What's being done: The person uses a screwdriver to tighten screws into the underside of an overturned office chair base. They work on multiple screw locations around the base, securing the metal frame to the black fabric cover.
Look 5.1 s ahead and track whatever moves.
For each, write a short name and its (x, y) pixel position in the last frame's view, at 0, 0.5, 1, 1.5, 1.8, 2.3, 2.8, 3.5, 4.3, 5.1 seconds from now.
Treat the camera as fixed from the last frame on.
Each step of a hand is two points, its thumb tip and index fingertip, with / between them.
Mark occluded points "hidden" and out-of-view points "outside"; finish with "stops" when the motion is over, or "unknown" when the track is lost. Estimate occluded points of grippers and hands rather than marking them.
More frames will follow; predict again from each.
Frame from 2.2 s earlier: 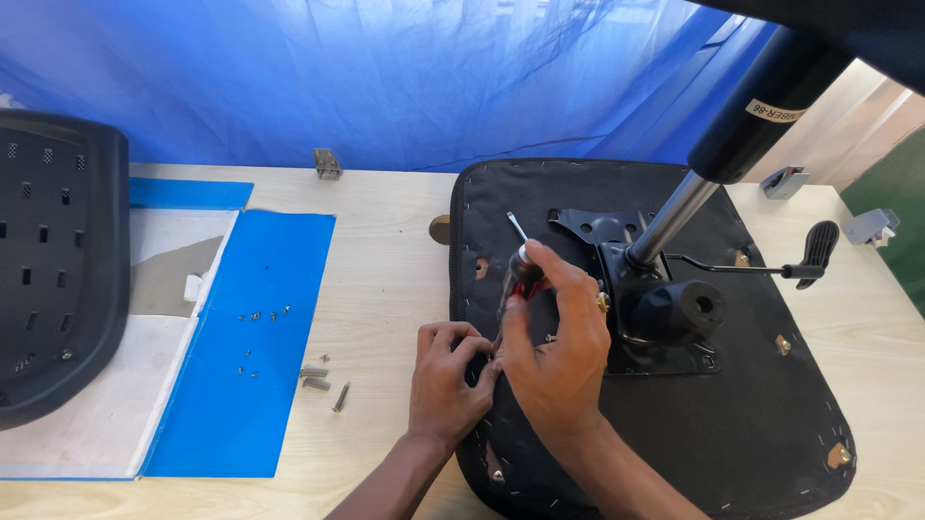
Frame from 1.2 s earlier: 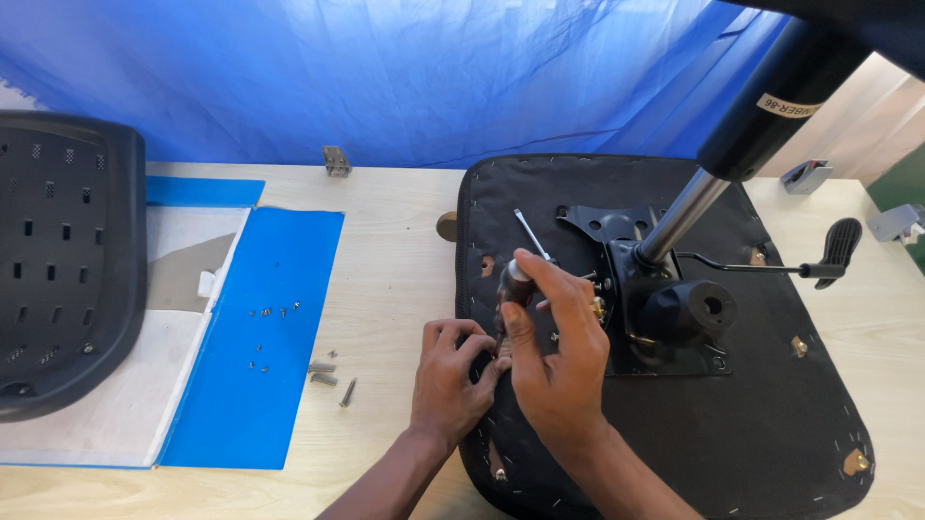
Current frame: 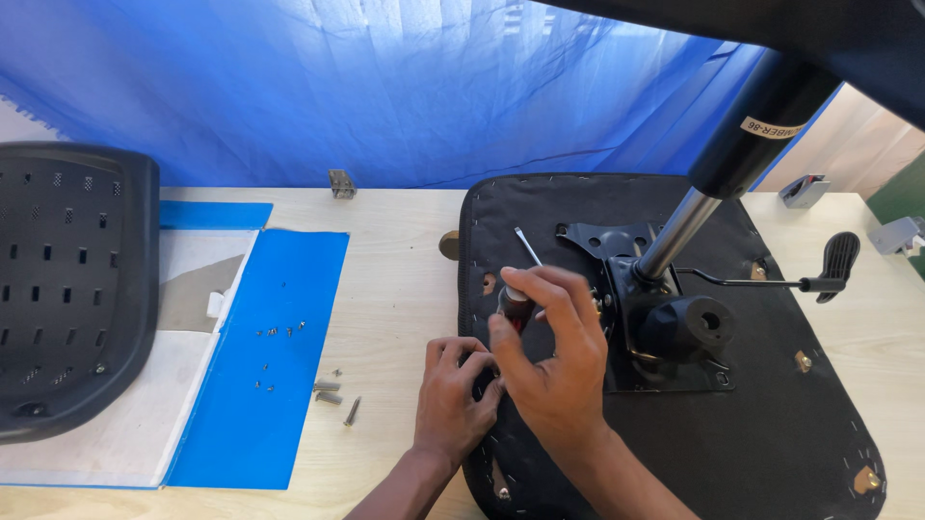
right hand: (499, 320)/(512, 275) (504, 322)/(496, 285) (492, 318)/(507, 275) (499, 313)/(513, 270) (497, 322)/(531, 274) (485, 332)/(502, 294) (487, 337)/(507, 300) (482, 319)/(504, 284) (511, 315)/(524, 283) (505, 330)/(515, 289)

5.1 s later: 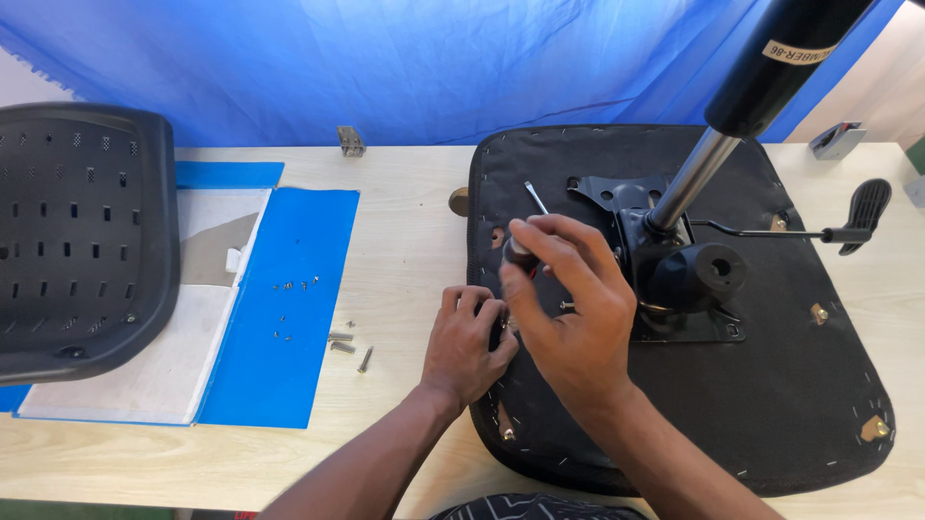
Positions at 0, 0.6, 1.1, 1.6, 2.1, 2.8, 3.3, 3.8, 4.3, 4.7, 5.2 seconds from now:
red and black screwdriver with silver cap: (519, 260) (507, 269) (522, 249) (517, 250) (510, 255) (499, 268) (494, 260) (512, 256) (513, 257) (518, 255) (521, 258)
right hand: (509, 268)/(518, 225) (497, 278)/(497, 233) (520, 247)/(529, 206) (513, 255)/(519, 215) (497, 261)/(502, 229) (489, 282)/(494, 244) (484, 271)/(486, 231) (502, 261)/(499, 227) (509, 248)/(503, 218) (501, 246)/(515, 214) (512, 251)/(518, 213)

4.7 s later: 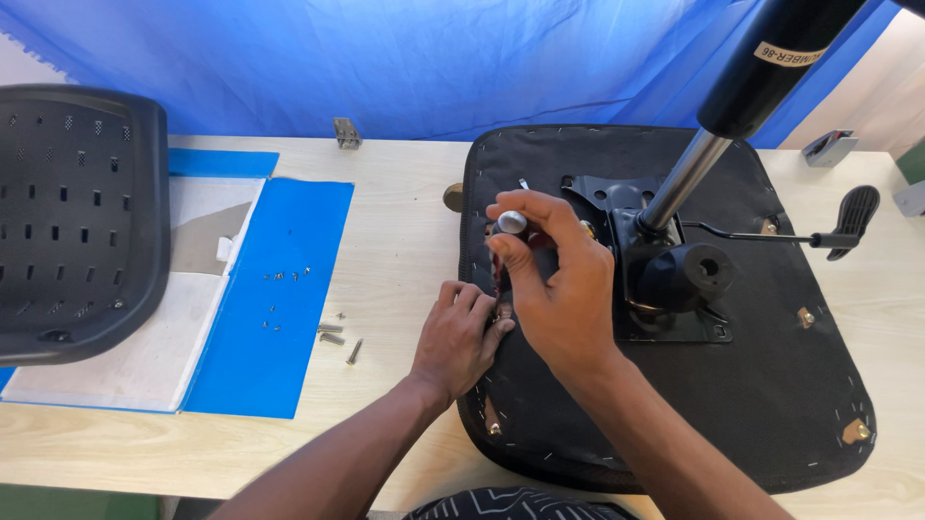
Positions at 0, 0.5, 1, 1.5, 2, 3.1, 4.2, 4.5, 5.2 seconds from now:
red and black screwdriver with silver cap: (506, 246) (510, 249) (513, 244) (517, 243) (516, 241) (513, 257) (511, 264) (513, 252) (521, 256)
right hand: (490, 236)/(504, 204) (500, 242)/(507, 204) (494, 252)/(509, 217) (491, 245)/(518, 215) (487, 246)/(515, 213) (516, 240)/(519, 211) (500, 240)/(513, 227) (517, 232)/(519, 204) (521, 228)/(528, 188)

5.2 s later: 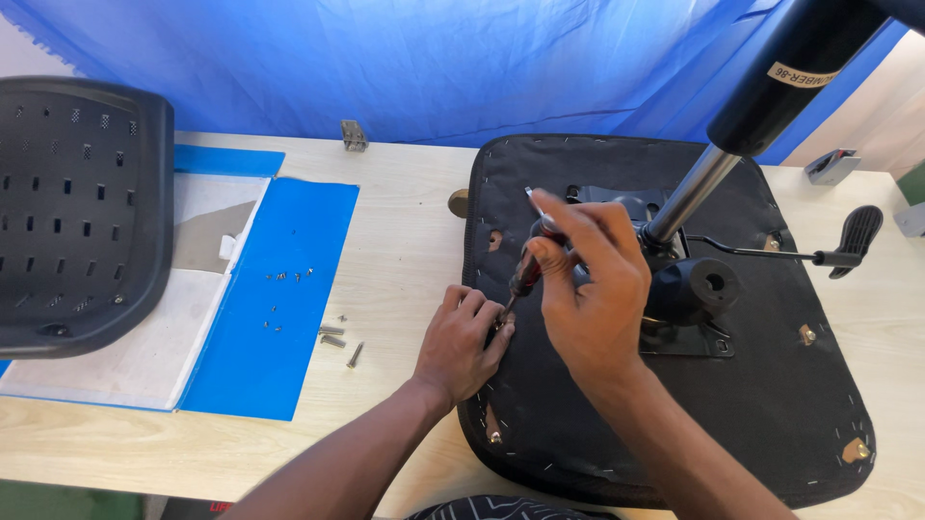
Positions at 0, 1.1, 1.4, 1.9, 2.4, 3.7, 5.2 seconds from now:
right hand: (529, 238)/(538, 198) (510, 262)/(526, 231) (511, 256)/(523, 230) (495, 266)/(507, 240) (497, 261)/(524, 230) (523, 237)/(522, 207) (512, 257)/(538, 238)

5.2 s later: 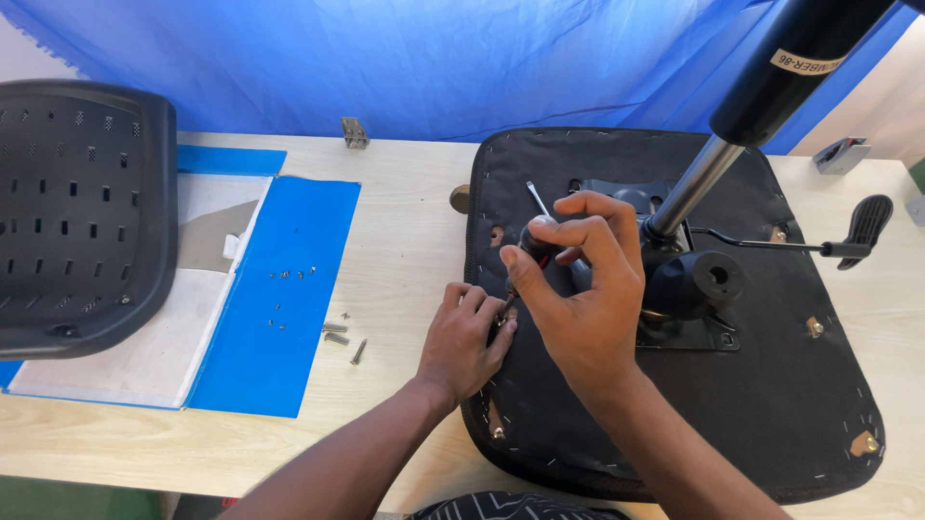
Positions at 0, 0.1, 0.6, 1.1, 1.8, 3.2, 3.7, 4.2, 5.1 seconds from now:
red and black screwdriver with silver cap: (530, 251) (524, 264) (526, 254) (519, 255) (502, 262) (514, 251) (516, 257) (530, 258) (517, 242)
right hand: (512, 255)/(537, 236) (510, 248)/(534, 236) (530, 245)/(539, 205) (524, 257)/(525, 208) (501, 249)/(493, 218) (508, 252)/(520, 225) (519, 252)/(528, 230) (514, 254)/(543, 226) (500, 250)/(516, 213)

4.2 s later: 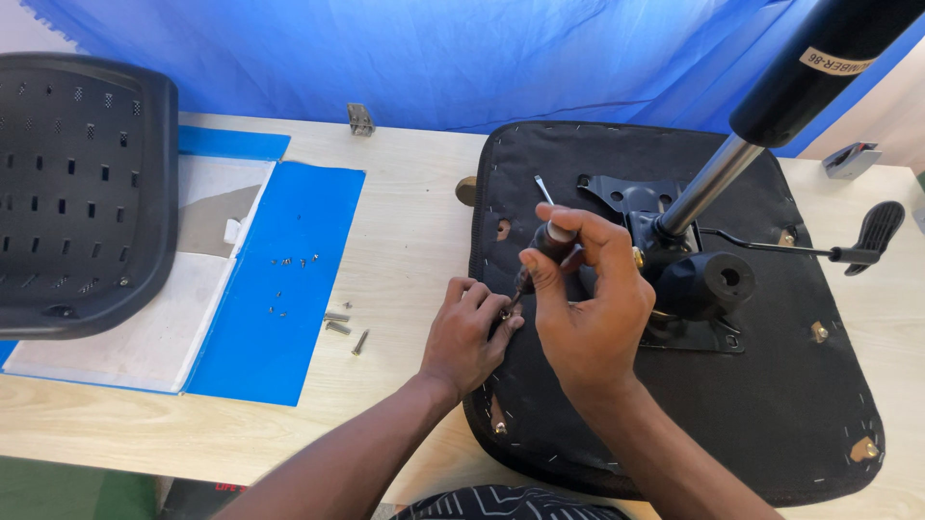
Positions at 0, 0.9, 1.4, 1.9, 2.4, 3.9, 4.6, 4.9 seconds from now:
red and black screwdriver with silver cap: (542, 254) (529, 238) (530, 243) (530, 242) (528, 249) stops
right hand: (526, 250)/(557, 222) (511, 245)/(530, 207) (535, 239)/(543, 202) (519, 235)/(539, 211) (508, 241)/(534, 230) (531, 238)/(542, 217) (531, 237)/(534, 203) (513, 239)/(532, 217)

